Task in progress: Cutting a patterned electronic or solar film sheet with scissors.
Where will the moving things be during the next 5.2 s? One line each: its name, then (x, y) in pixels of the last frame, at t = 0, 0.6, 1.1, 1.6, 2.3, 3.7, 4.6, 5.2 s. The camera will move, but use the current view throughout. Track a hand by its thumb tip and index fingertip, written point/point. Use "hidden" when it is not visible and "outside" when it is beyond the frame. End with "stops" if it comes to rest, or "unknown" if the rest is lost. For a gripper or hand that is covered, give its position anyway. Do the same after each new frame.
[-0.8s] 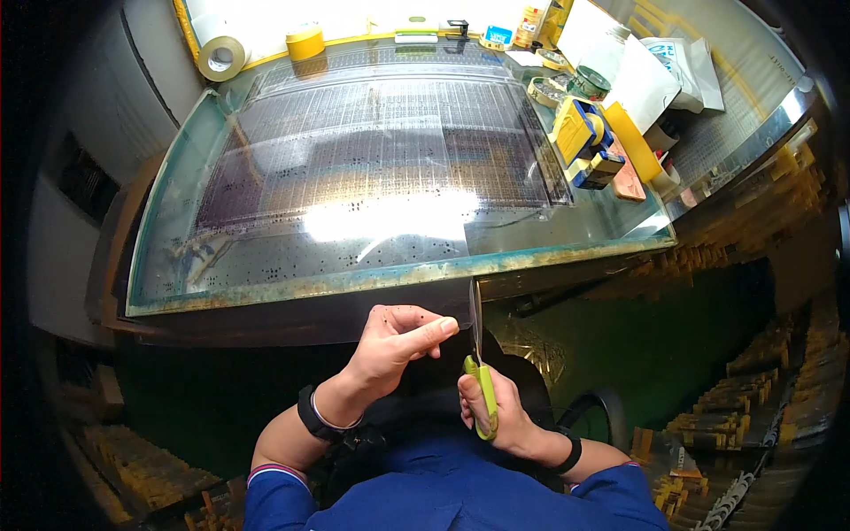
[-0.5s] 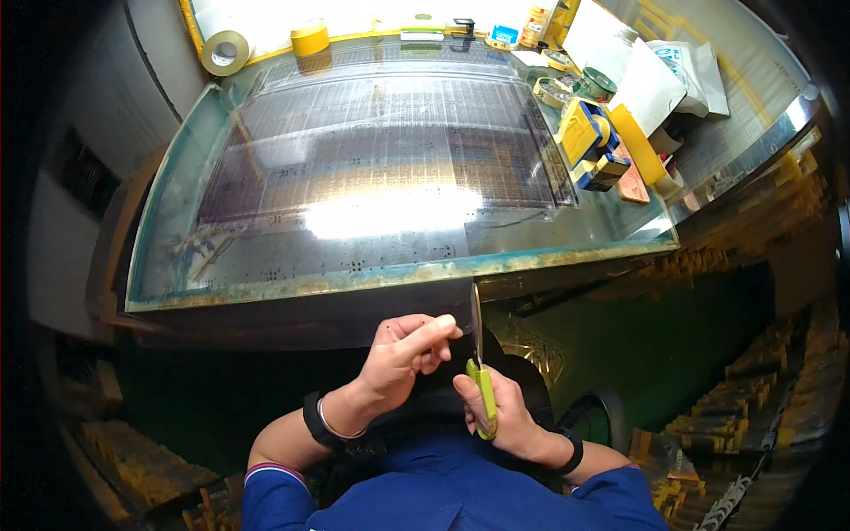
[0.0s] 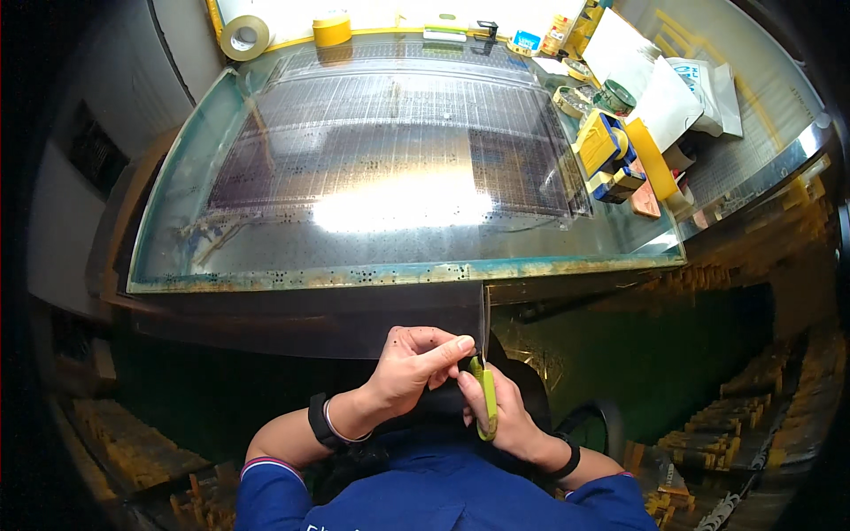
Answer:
green-handled scissors: (483, 368) (517, 353) (559, 303) (582, 281) (531, 346) (503, 359) (577, 309) (596, 222)
clear film sheet with small black marks: (339, 250) (352, 260) (355, 265) (357, 259) (356, 226) (352, 221) (356, 146) (356, 154)
left hand: (462, 340)/(466, 352) (460, 374)/(470, 386) (464, 403)/(471, 409) (447, 401)/(447, 412) (443, 321)/(451, 325) (440, 333)/(446, 340) (192, 217)/(197, 193) (275, 209)/(265, 174)
right hand: (462, 376)/(468, 393) (492, 365)/(489, 373) (535, 312)/(510, 317) (515, 286)/(537, 286) (507, 348)/(480, 356) (483, 373)/(476, 391) (544, 316)/(549, 314) (570, 215)/(556, 213)

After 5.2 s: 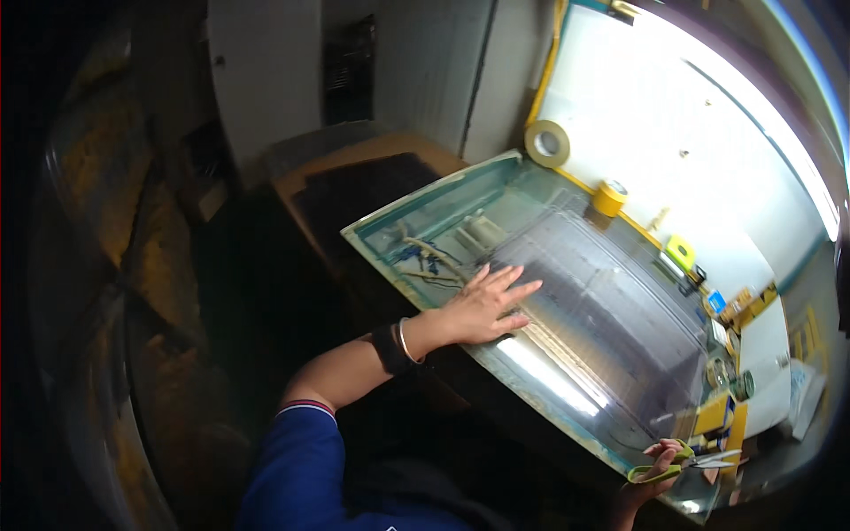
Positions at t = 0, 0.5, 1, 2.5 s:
green-handled scissors: (684, 462) (686, 458) (682, 453) (595, 468)
clear film sheet with small black marks: (584, 323) (574, 306) (574, 306) hidden
film sheet with dense black pattern: (361, 192) (361, 192) (348, 194) (594, 321)
left hand: (517, 315)/(526, 284) (334, 269)/(334, 243) (317, 274)/(317, 274) (545, 481)/(579, 457)
right hand: (674, 450)/(666, 445) (674, 445)/(661, 440) (671, 440)/(658, 443) (568, 471)/(565, 468)

